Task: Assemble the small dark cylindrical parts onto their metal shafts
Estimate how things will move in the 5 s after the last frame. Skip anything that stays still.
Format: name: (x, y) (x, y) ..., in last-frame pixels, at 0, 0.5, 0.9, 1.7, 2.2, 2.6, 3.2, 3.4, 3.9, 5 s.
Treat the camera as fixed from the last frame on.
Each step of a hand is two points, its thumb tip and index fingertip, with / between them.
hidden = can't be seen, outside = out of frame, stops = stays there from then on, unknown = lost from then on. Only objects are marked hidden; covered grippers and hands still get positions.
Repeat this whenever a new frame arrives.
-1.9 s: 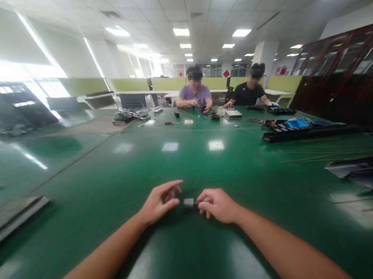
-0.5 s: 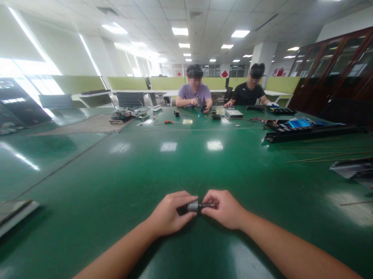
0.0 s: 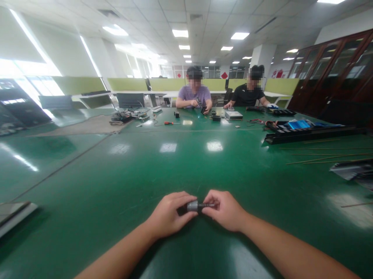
metal shaft with grey cylindrical part: (194, 205) (194, 205) (193, 204) (193, 202) (192, 201) (192, 201) (191, 199) (190, 200) (190, 199) (126, 177)
left hand: (196, 213)/(199, 202) (195, 211)/(198, 201) (194, 211)/(197, 200) (193, 209)/(196, 198) (192, 208)/(195, 198) (191, 208)/(195, 198) (190, 206)/(194, 196) (190, 206)/(194, 196) (189, 205)/(193, 195) (131, 183)/(125, 185)
right hand: (204, 210)/(205, 207) (205, 210)/(205, 207) (205, 209)/(206, 207) (207, 206)/(207, 203) (207, 205)/(208, 204) (207, 205)/(209, 203) (208, 203)/(210, 201) (208, 205)/(210, 201) (209, 203)/(211, 201) (215, 182)/(217, 200)

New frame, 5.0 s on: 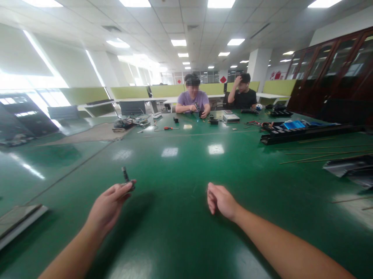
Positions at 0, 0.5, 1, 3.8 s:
right hand: (209, 183)/(211, 200) (206, 186)/(210, 202) (194, 209)/(197, 215) (193, 219)/(193, 213)

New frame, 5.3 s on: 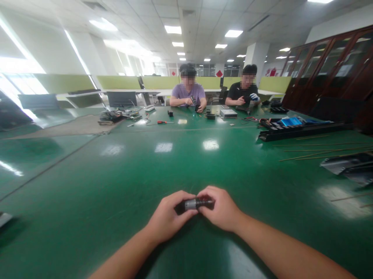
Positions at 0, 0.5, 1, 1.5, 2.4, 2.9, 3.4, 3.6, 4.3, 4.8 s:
right hand: (202, 207)/(197, 201) (200, 207)/(196, 203) (201, 208)/(199, 208) (201, 208)/(199, 207) (203, 208)/(201, 208) (202, 207)/(202, 206) (202, 205)/(201, 205) (202, 205)/(201, 205) (201, 202)/(200, 203) (201, 201)/(200, 202)

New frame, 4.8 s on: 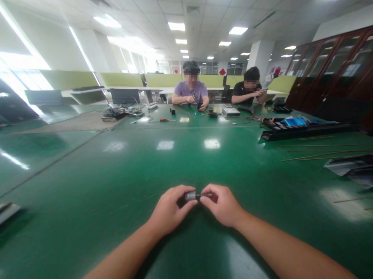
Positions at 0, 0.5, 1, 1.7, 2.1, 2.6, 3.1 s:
metal shaft with grey cylindrical part: (193, 195) (192, 194) (192, 193) (191, 192) (190, 191) stops
left hand: (195, 202)/(195, 192) (194, 200)/(194, 191) (193, 199)/(194, 189) (192, 197)/(193, 188) (192, 196)/(192, 187) stops

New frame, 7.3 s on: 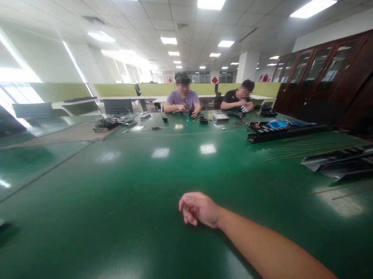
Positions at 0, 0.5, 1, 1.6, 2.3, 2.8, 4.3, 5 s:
metal shaft with grey cylindrical part: hidden hidden hidden (178, 197) (179, 200) (180, 202) (179, 207) (179, 207)
right hand: (184, 199)/(181, 210) (183, 200)/(181, 210) (184, 217)/(183, 209) (192, 199)/(190, 190) (193, 207)/(186, 196) (189, 206)/(184, 203) (187, 210)/(183, 208) (187, 211)/(183, 208)

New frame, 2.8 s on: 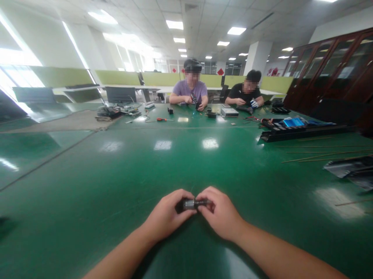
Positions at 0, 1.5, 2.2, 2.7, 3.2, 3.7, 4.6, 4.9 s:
left hand: (193, 211)/(193, 202) (192, 216)/(193, 211) (192, 216)/(193, 208) (191, 215)/(192, 209) (191, 214)/(191, 209) (191, 214)/(192, 208) (189, 211)/(190, 204) (189, 209)/(190, 203)

